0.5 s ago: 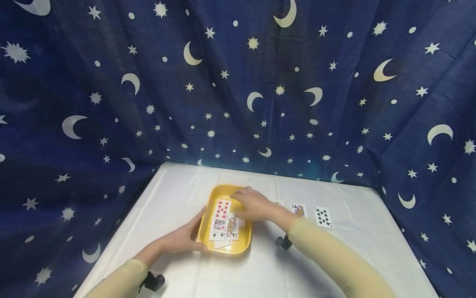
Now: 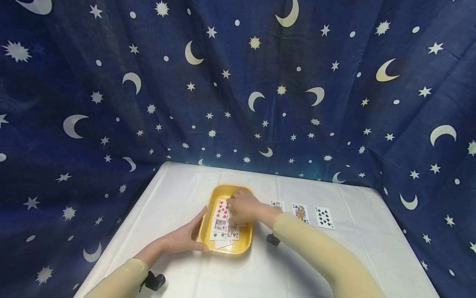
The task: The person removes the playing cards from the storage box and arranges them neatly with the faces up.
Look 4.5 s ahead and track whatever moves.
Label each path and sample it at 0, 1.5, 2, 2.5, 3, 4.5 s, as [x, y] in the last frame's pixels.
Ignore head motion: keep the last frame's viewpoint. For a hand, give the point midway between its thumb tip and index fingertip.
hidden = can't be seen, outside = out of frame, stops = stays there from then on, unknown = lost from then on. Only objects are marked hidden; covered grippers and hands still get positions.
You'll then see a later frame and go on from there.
red hearts number card: [222, 209] [223, 213] [222, 216] [222, 215] [222, 215] [266, 201]
right hand: [229, 213] [226, 217] [226, 219] [226, 219] [226, 217] [268, 202]

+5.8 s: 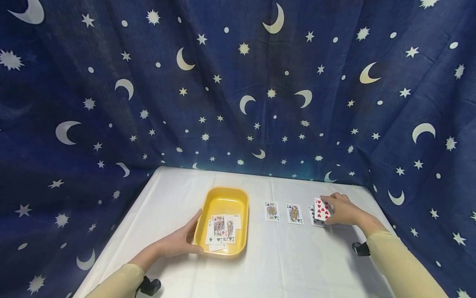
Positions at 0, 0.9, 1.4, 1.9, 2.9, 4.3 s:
red hearts number card: [322, 209] [338, 218] stops
right hand: [325, 212] [345, 221] [344, 222] [344, 222] [344, 220] [303, 196]

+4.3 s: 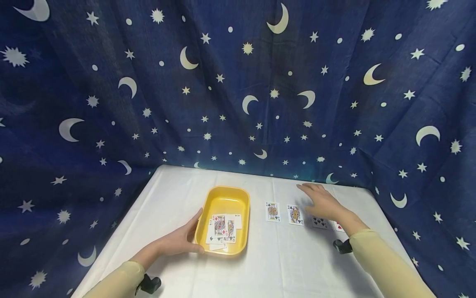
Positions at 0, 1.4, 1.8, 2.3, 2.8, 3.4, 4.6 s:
red diamonds face card: [219, 226] [219, 226] [219, 226] [219, 226] [220, 226] [219, 226] [225, 216]
right hand: [304, 197] [234, 213] [225, 223] [221, 228] [220, 229] [220, 229] [225, 218]

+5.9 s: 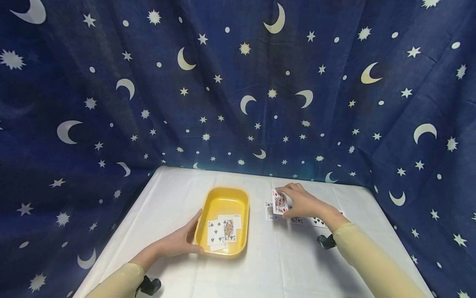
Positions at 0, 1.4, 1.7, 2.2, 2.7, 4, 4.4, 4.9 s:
red diamonds face card: [280, 202] [342, 213] [351, 216] [357, 221] [358, 221] stops
right hand: [281, 204] [348, 216] [358, 220] [367, 225] [367, 224] [359, 215] [334, 203] [303, 198]

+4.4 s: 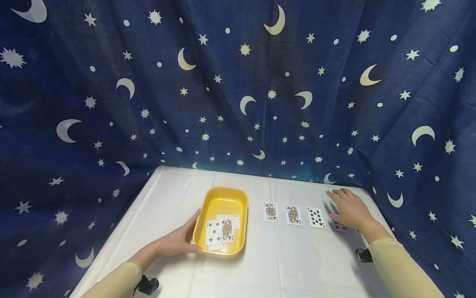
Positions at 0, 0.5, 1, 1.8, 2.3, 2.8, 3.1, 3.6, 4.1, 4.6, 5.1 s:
five of spades card: [214, 233] [214, 233] [214, 233] [214, 233] [214, 233] [214, 232] [214, 233] [214, 232] [214, 232] [214, 228] [220, 221]
right hand: [332, 204] [302, 198] [267, 200] [227, 221] [219, 235] [216, 237] [215, 236] [216, 236] [216, 235] [217, 230] [223, 222]

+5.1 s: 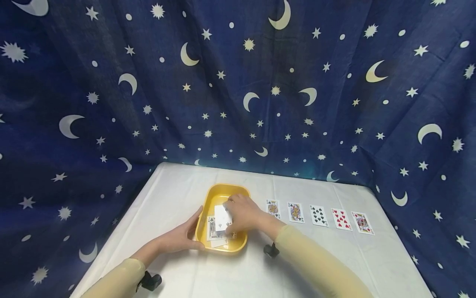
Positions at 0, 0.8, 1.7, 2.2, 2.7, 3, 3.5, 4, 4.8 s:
five of spades card: [222, 218] [262, 201] [274, 229] [274, 235] [273, 238] [274, 238] [274, 238] [274, 238] [273, 243]
right hand: [226, 220] [263, 203] [276, 231] [276, 238] [276, 240] [276, 240] [276, 241] [275, 239] [251, 212]

